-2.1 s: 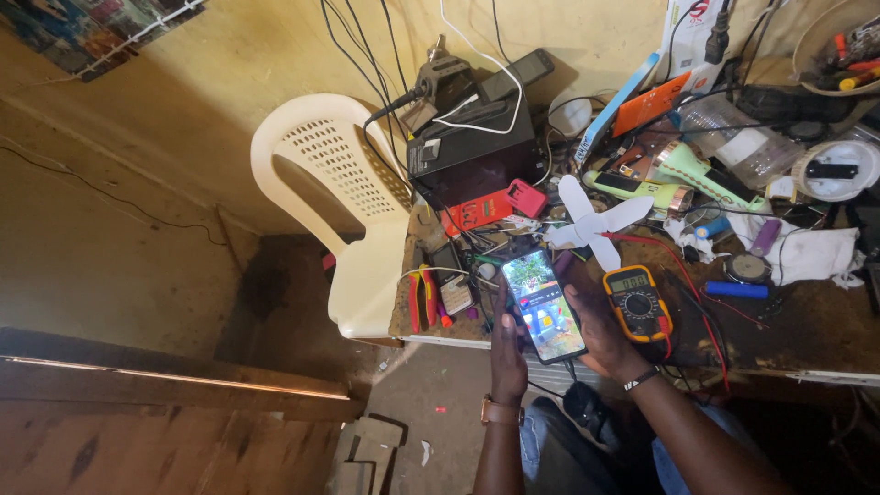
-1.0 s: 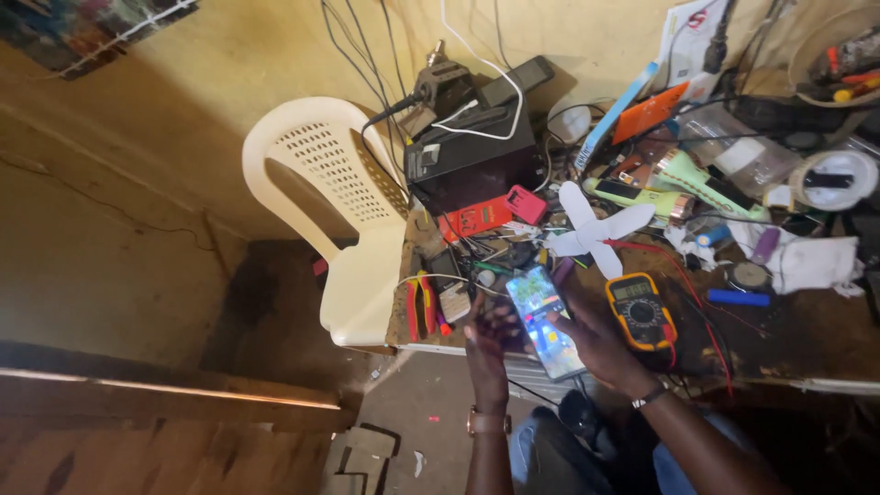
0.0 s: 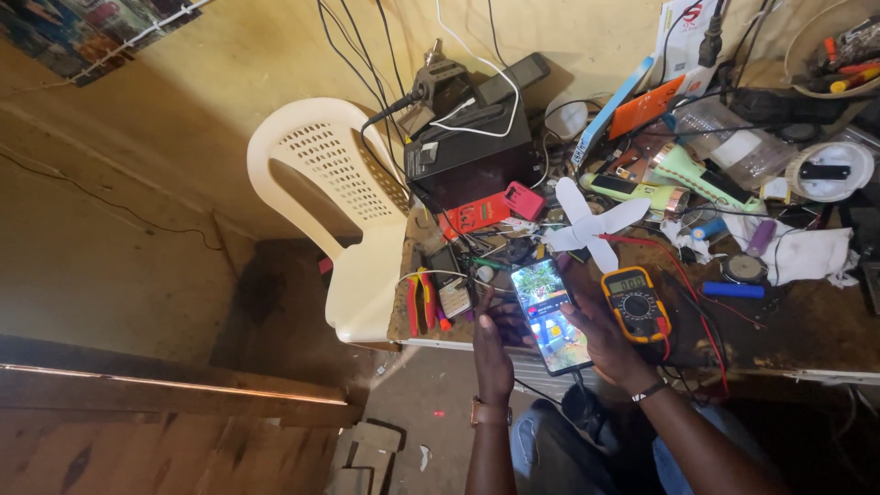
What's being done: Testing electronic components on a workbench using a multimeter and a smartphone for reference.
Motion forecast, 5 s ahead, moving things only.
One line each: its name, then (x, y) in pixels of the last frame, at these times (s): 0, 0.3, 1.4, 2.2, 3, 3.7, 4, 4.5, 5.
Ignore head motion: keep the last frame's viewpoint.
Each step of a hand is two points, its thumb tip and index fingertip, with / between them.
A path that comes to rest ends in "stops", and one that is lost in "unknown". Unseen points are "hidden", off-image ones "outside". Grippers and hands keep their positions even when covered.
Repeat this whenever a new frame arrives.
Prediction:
black smartphone: (553, 315) (552, 315) (553, 317) (554, 316) (552, 298) (467, 233) (477, 234) (480, 243) (480, 243)
yellow multimeter: (637, 305) (637, 305) (637, 305) (637, 305) (637, 305) (637, 305) (637, 305) (635, 296) (591, 287)
left hand: (479, 320)/(490, 290) (477, 319)/(487, 289) (474, 321)/(483, 291) (477, 322)/(486, 290) (529, 314)/(506, 290) (493, 260)/(460, 260) (499, 250)/(462, 252) (677, 316)/(593, 270) (617, 304)/(554, 274)
right hand: (564, 309)/(555, 283) (564, 306)/(555, 280) (566, 312)/(558, 292) (561, 318)/(553, 295) (577, 287)/(559, 289) (645, 367)/(625, 324) (737, 374)/(719, 346) outside/(715, 455) outside

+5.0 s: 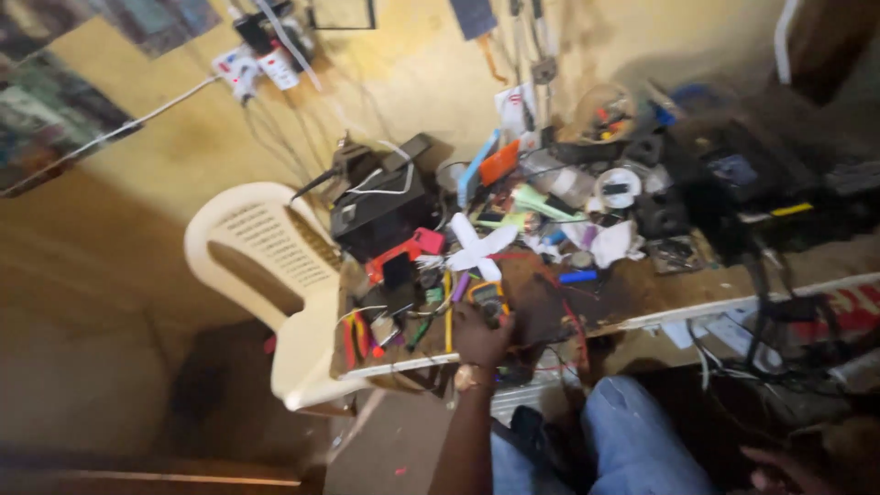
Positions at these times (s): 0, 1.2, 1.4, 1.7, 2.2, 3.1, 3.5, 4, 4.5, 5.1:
yellow multimeter: (488, 305) (491, 314) (493, 317) (490, 321) stops
blue cylindrical battery: (577, 276) (572, 279) (585, 270) (584, 247) (480, 364) (469, 366) (463, 367) (458, 365) stops
black test probe with lead: hidden hidden hidden hidden hidden (518, 351) hidden hidden hidden (502, 374)
left hand: (508, 315)/(459, 300) (510, 327)/(480, 306) (485, 325)/(470, 306) (460, 337)/(446, 322) (476, 361)/(485, 352) (475, 364)/(465, 342) (488, 357)/(466, 345) (506, 339)/(472, 324) (460, 361)/(462, 352) (472, 366)/(462, 349)
right hand: (770, 490)/(747, 456) (579, 289)/(574, 275) (583, 276)/(588, 268) (584, 253)/(594, 223) (518, 337)/(511, 313) (524, 358)/(515, 348) (509, 323)/(512, 326) (495, 328)/(495, 327) (525, 324)/(506, 311) (510, 388)/(500, 374)

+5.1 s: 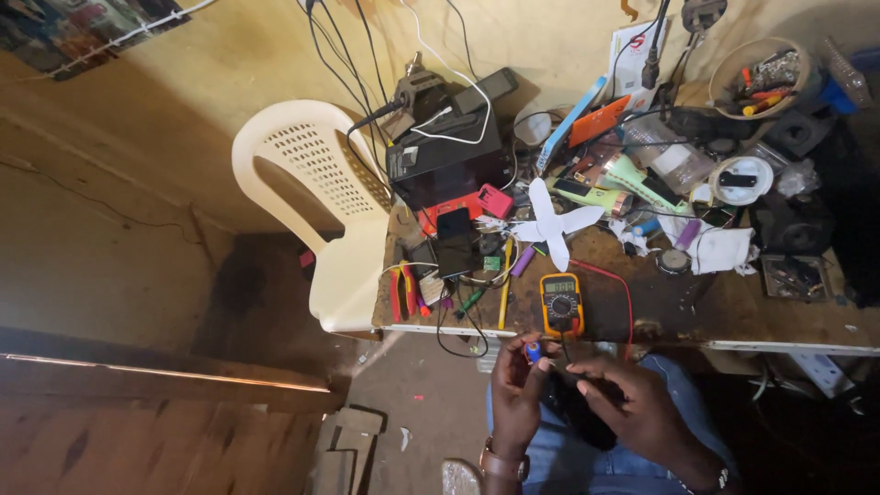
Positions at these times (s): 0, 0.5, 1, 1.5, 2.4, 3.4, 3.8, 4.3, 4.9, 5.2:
blue cylindrical battery: (533, 353) (540, 369) (541, 371) (537, 378) (537, 390) hidden hidden (526, 381) (524, 383) (531, 386)
red test probe with lead: (588, 265) (588, 265) (588, 265) (588, 265) (588, 265) (588, 265) (596, 271) (615, 376) (576, 384) (574, 399)
black test probe with lead: (575, 371) (576, 378) (577, 379) (573, 386) (573, 396) (586, 389) (536, 357) (496, 338) (488, 343) (497, 345)
left hand: (546, 360)/(536, 338) (549, 364)/(542, 356) (550, 372)/(547, 363) (547, 383)/(552, 375) (551, 391)/(551, 397) (567, 386)/(567, 411) (520, 366)/(531, 391) (488, 359)/(501, 381) (481, 363)/(495, 386) (491, 364)/(504, 389)
right hand: (582, 388)/(572, 370) (581, 389)/(567, 375) (581, 388)/(567, 370) (577, 393)/(562, 376) (577, 407)/(557, 388) (615, 374)/(580, 337) (600, 281)/(604, 270) (622, 377)/(602, 361) (574, 392)/(554, 378) (558, 400)/(542, 384)

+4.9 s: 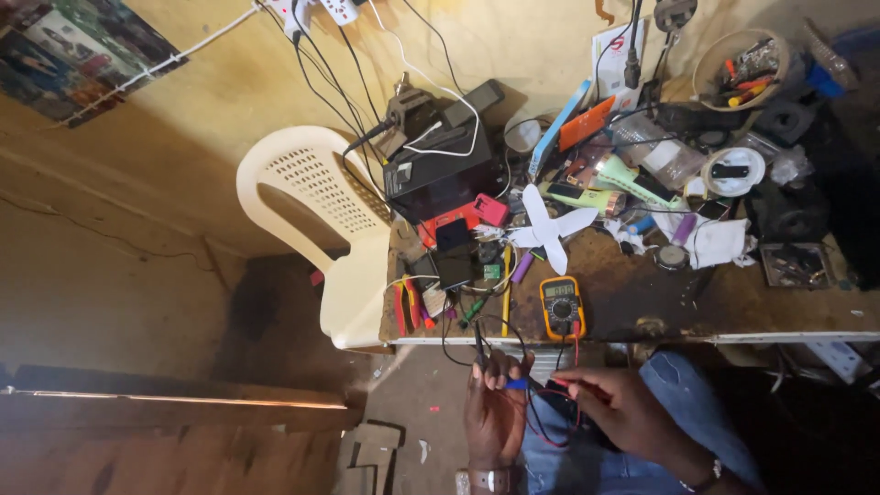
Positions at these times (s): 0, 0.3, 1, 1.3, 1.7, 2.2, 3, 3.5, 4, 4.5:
red test probe with lead: (565, 382) (563, 396) (555, 401) (556, 400) (557, 400) (557, 401) (561, 410) (562, 413) (567, 391) (577, 385)
black test probe with lead: (480, 348) (488, 349) (494, 352) (494, 352) (496, 352) (495, 352) (488, 348) (487, 346) (510, 366) (548, 383)
left hand: (475, 368)/(490, 389) (483, 369)/(498, 392) (484, 371)/(499, 395) (484, 369)/(500, 395) (486, 370)/(501, 394) (486, 370)/(502, 395) (486, 372)/(493, 380) (488, 371)/(490, 376) (500, 371)/(524, 396) (540, 378)/(544, 408)
right hand: (571, 391)/(551, 378) (554, 399)/(539, 384) (551, 403)/(536, 387) (552, 404)/(537, 389) (553, 404)/(537, 388) (553, 404)/(539, 387) (558, 417)/(545, 397) (555, 422)/(541, 405) (563, 399)/(551, 387) (569, 392)/(556, 379)

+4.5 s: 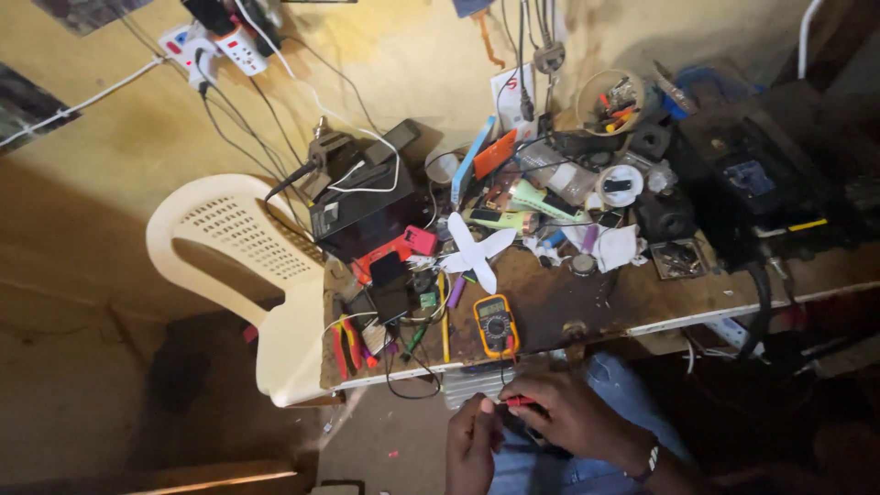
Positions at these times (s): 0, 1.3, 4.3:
red test probe with lead: (520, 401) (541, 278) (541, 278)
black test probe with lead: (495, 406) (530, 275) hidden
left hand: (486, 401)/(494, 431) (435, 292)/(432, 274) (658, 447)/(649, 439)
right hand: (514, 410)/(501, 399) (598, 301)/(591, 290) outside/(706, 484)

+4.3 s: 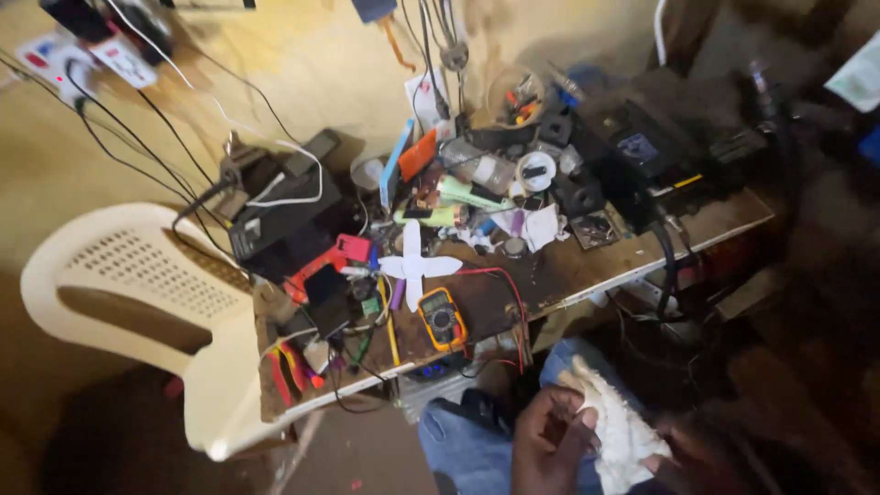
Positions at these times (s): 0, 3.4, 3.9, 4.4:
left hand: (594, 411)/(586, 406) outside outside outside/(396, 490)

